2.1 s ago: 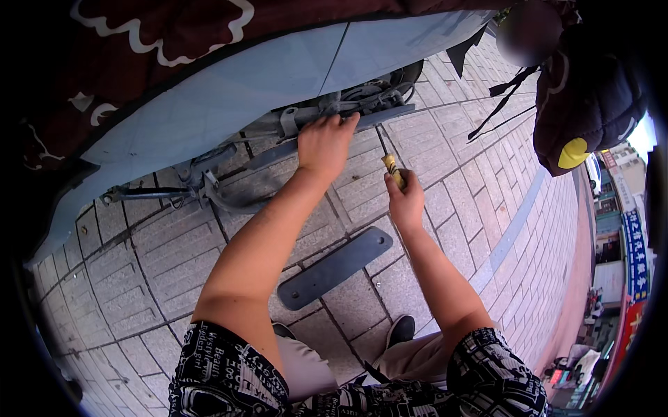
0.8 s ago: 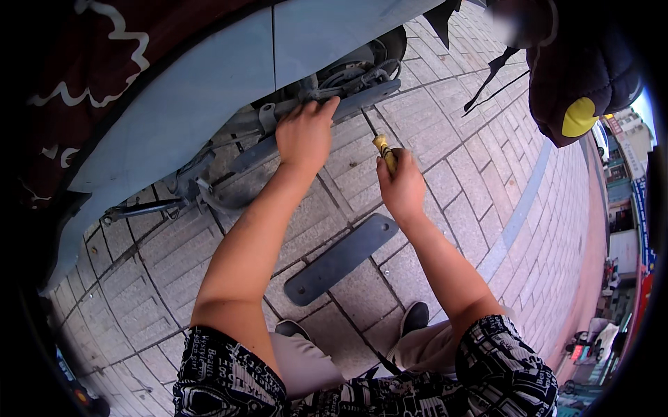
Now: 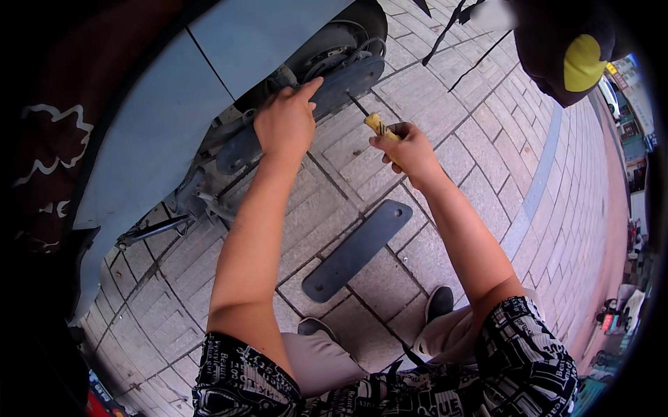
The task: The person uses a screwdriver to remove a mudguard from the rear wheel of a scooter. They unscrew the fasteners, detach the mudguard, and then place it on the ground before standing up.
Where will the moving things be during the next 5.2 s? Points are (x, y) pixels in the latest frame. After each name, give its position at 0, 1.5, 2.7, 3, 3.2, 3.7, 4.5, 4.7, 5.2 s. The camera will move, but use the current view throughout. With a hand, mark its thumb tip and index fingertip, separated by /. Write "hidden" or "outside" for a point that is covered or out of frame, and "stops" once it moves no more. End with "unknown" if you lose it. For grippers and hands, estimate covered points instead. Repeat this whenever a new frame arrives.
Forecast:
left hand: (311, 106)/(318, 79) (311, 109)/(314, 86) (305, 100)/(308, 80) (305, 100)/(306, 80) (302, 98)/(305, 78) (304, 101)/(306, 80) (282, 176)/(276, 179) (271, 160)/(265, 163) (262, 142)/(256, 139)
right hand: (379, 136)/(387, 136) (377, 139)/(387, 132) (375, 126)/(376, 133) (378, 141)/(386, 137) (374, 123)/(367, 136) (374, 129)/(374, 136) (367, 137)/(369, 141) (371, 135)/(371, 140) (371, 132)/(369, 139)

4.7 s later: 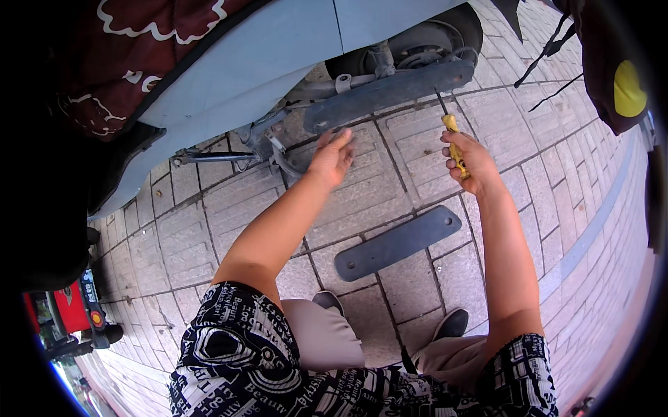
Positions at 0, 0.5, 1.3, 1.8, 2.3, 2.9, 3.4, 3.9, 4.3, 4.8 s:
yellow-handled screwdriver: (451, 127) (451, 126) (450, 127) (455, 127) (454, 126) (449, 124) (456, 125) (445, 123) (449, 117) (441, 117)
long dark gray plastic mudguard: (390, 91) (383, 88) (380, 88) (382, 86) (382, 86) (383, 86) (385, 84) (387, 83) (381, 78) (366, 77)
left hand: (348, 131)/(340, 132) (345, 110)/(339, 106) (350, 108)/(345, 105) (347, 107)/(344, 107) (345, 108)/(341, 110) (344, 110)/(342, 111) (343, 108)/(341, 112) (330, 106)/(328, 117) (324, 103)/(321, 107) (310, 104)/(309, 107)
right hand: (447, 134)/(446, 139) (448, 131)/(444, 138) (444, 132)/(445, 140) (457, 137)/(465, 128) (459, 123)/(447, 136) (452, 138)/(456, 137) (458, 139)/(467, 136) (443, 128)/(438, 137) (448, 141)/(452, 132) (439, 141)/(443, 130)

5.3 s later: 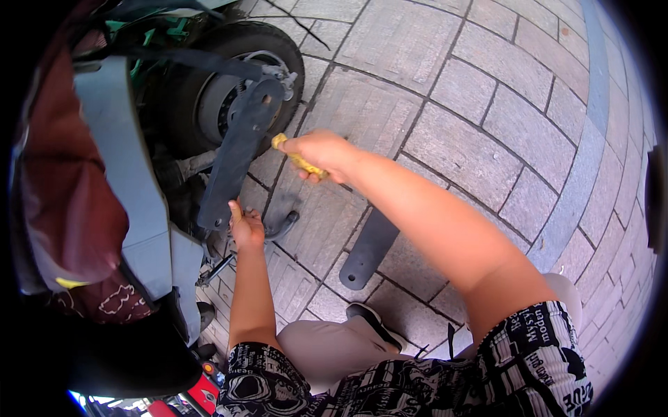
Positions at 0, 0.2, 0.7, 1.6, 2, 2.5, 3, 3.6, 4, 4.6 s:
yellow-handled screwdriver: (285, 146) (291, 136) (295, 144) (299, 145) (293, 148) (380, 176) (445, 239) (451, 243) (443, 243) (476, 236)
long dark gray plastic mudguard: (238, 149) (241, 145) (244, 147) (249, 151) (247, 151) (246, 149) (236, 157) (231, 147) (225, 159) (252, 134)
left hand: (229, 202)/(234, 198) (233, 198)/(236, 196) (239, 195)/(242, 199) (242, 190)/(247, 192) (239, 193)/(247, 192) (241, 198)/(251, 199) (265, 119)/(259, 107) (271, 91)/(271, 74) (271, 100)/(266, 80) (236, 191)/(214, 174)
right hand: (281, 145)/(286, 159) (298, 139)/(312, 127) (293, 139)/(298, 154) (293, 141)/(309, 155) (286, 141)/(300, 160) (381, 189)/(404, 181) (452, 249)/(459, 241) (461, 251)/(463, 244) (454, 253)/(454, 248) (487, 246)/(488, 243)

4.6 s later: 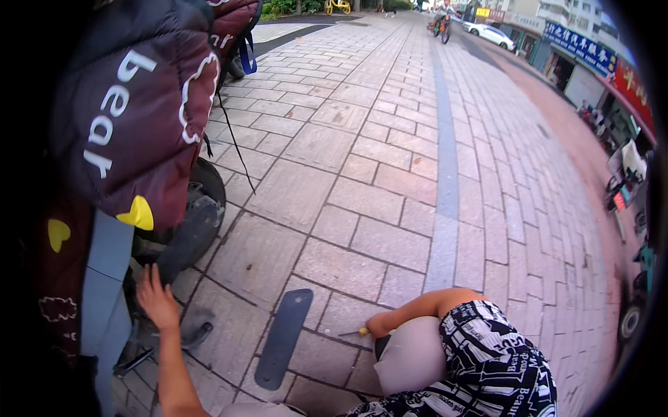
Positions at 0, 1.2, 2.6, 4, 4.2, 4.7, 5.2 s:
left hand: (165, 287)/(153, 265) (161, 299)/(158, 301) (158, 302)/(163, 310) (167, 292)/(166, 296) (167, 292)/(168, 296) (158, 292)/(141, 281) (159, 298)/(149, 288)

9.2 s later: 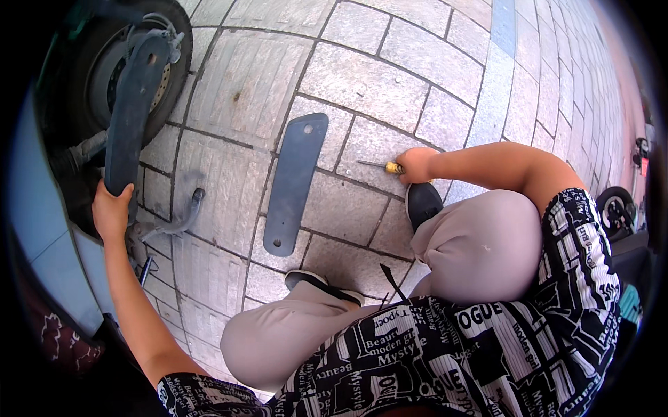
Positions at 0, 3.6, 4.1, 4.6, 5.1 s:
yellow-handled screwdriver: (395, 168) (381, 169) (383, 170) (387, 164) (380, 170)
right hand: (403, 181)/(404, 171) (392, 182)/(397, 175) (394, 183)/(398, 176) (398, 178)/(401, 171) (388, 182)/(388, 172)

